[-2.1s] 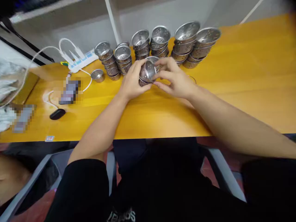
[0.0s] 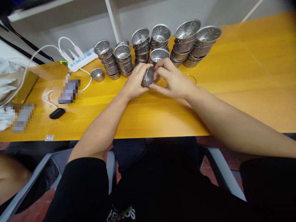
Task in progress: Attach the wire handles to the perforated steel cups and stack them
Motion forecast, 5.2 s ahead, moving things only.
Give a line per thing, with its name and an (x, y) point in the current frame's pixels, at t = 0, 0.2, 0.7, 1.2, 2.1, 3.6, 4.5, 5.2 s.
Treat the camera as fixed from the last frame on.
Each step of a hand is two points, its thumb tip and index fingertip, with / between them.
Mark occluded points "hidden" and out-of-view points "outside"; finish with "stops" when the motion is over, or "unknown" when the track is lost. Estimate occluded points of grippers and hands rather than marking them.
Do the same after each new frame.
perforated steel cup: (148, 77) (149, 77) (151, 76) (140, 66) (173, 40) (167, 52) stops
perforated steel cup: (97, 75) (97, 75) (97, 75) (97, 75) (97, 75) (103, 71) (149, 84) (149, 82)
curved wire handle: hidden hidden (155, 75) (174, 81) (172, 78) hidden hidden hidden
left hand: (156, 89)/(154, 68) (157, 89)/(155, 68) (159, 90)/(158, 67) (150, 75)/(132, 49) (151, 80)/(140, 54) (110, 71)/(106, 72) (149, 80)/(149, 76) (154, 96)/(152, 75)
right hand: (147, 89)/(147, 79) (146, 90)/(146, 78) (151, 90)/(148, 79) (171, 84)/(181, 78) (174, 57)/(166, 56) (169, 66)/(169, 45) (151, 97)/(144, 91) (152, 94)/(152, 87)

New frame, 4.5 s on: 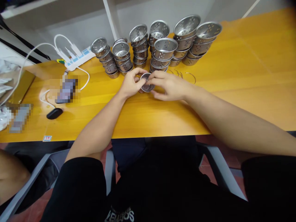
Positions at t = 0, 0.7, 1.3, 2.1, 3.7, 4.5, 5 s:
perforated steel cup: (161, 62) (161, 62) (161, 62) (161, 62) (141, 69) hidden hidden
perforated steel cup: (165, 49) (165, 49) (165, 49) (165, 49) (141, 63) hidden hidden
perforated steel cup: (147, 83) (147, 80) (149, 82) (137, 64) (140, 54) hidden hidden
stack of perforated steel cups: (157, 68) (157, 68) (157, 68) (157, 68) (142, 85) hidden hidden
curved wire handle: hidden hidden (155, 81) (173, 77) hidden hidden hidden
left hand: (148, 78)/(147, 74) (152, 94)/(150, 73) (154, 96)/(152, 76) (135, 67)/(136, 65) (147, 77)/(133, 45) unknown
right hand: (150, 95)/(142, 89) (150, 92)/(150, 86) (152, 93)/(156, 90) (171, 87)/(175, 82) (147, 90)/(145, 77) (151, 91)/(148, 79) (152, 92)/(149, 80)

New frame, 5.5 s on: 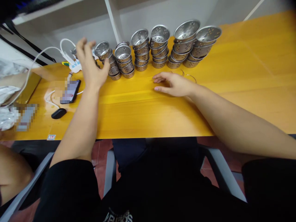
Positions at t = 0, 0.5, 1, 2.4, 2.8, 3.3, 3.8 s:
perforated steel cup: (103, 50) (102, 47) (129, 32) (149, 74) (149, 75) (136, 72) (139, 74)
perforated steel cup: (107, 56) (119, 51) (136, 43) (149, 87) (149, 87) (149, 87) (152, 87)
left hand: (113, 62)/(100, 47) (109, 60)/(103, 55) (150, 75)/(145, 70) (154, 84)/(153, 64) (153, 84)/(153, 65) (140, 79)/(136, 65) (144, 81)/(135, 70)
right hand: (152, 93)/(150, 82) (153, 93)/(150, 83) (153, 88)/(151, 76) (149, 86)/(147, 70) (148, 85)/(147, 74) (163, 87)/(169, 81) (162, 93)/(159, 90)

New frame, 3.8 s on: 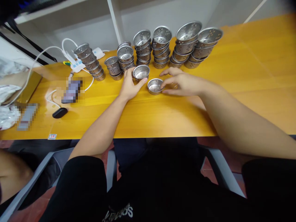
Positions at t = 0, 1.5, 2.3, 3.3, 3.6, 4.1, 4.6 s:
perforated steel cup: (141, 74) (152, 74) (149, 72) (148, 75) stops
perforated steel cup: (155, 86) (147, 78) (144, 78) (148, 83) stops
perforated steel cup: (111, 63) (111, 63) (111, 63) (111, 63) (111, 63) (111, 63) (124, 64)
perforated steel cup: (114, 70) (114, 70) (114, 70) (114, 70) (114, 70) (114, 70) (124, 70)
left hand: (146, 81)/(137, 70) (150, 87)/(151, 64) (152, 83)/(147, 62) (150, 84)/(143, 72) (150, 84)/(146, 73) (149, 80)/(145, 68) unknown
right hand: (164, 93)/(161, 90) (155, 84)/(150, 75) (159, 81)/(156, 65) (153, 88)/(148, 76) (153, 88)/(147, 78) (153, 91)/(147, 78) (158, 88)/(152, 73)

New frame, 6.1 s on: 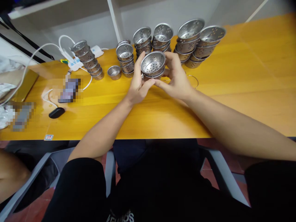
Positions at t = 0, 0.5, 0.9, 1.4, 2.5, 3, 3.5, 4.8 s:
perforated steel cup: (153, 64) (147, 64) (151, 66) (152, 67) (138, 62) (150, 67) (150, 67) (150, 71)
perforated steel cup: (152, 75) (142, 74) hidden hidden (133, 74) (140, 82) (139, 91) (142, 93)
left hand: (151, 74)/(140, 50) (150, 74)/(143, 50) (151, 76)/(154, 54) (151, 74)/(156, 54) (144, 73)/(128, 47) (148, 80)/(141, 58) (137, 83)/(139, 71) (144, 83)/(146, 77)
right hand: (144, 88)/(149, 52) (149, 83)/(144, 57) (146, 87)/(140, 73) (148, 78)/(147, 62) (167, 84)/(169, 79) (153, 81)/(147, 68) (153, 76)/(147, 68) (149, 81)/(146, 72)

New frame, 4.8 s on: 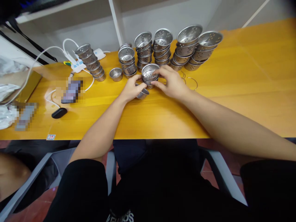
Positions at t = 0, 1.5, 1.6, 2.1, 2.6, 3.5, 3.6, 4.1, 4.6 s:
perforated steel cup: (150, 73) (154, 68) (154, 68) (154, 68) (154, 68) (146, 79) (145, 79) stops
perforated steel cup: (143, 94) (149, 87) (150, 86) (142, 79) (139, 66) (144, 70) stops
left hand: (145, 85)/(146, 79) (154, 99)/(155, 75) (155, 99)/(155, 75) (150, 92)/(144, 69) (142, 76)/(131, 58) (148, 76)/(141, 60) (148, 76)/(141, 60) (119, 66)/(107, 58) (122, 72)/(107, 62)
right hand: (149, 83)/(147, 74) (150, 97)/(154, 89) (150, 97)/(154, 89) (165, 89)/(170, 84) (153, 88)/(154, 61) (150, 91)/(146, 64) (149, 92)/(146, 65) (157, 88)/(154, 65) (157, 87)/(154, 69)

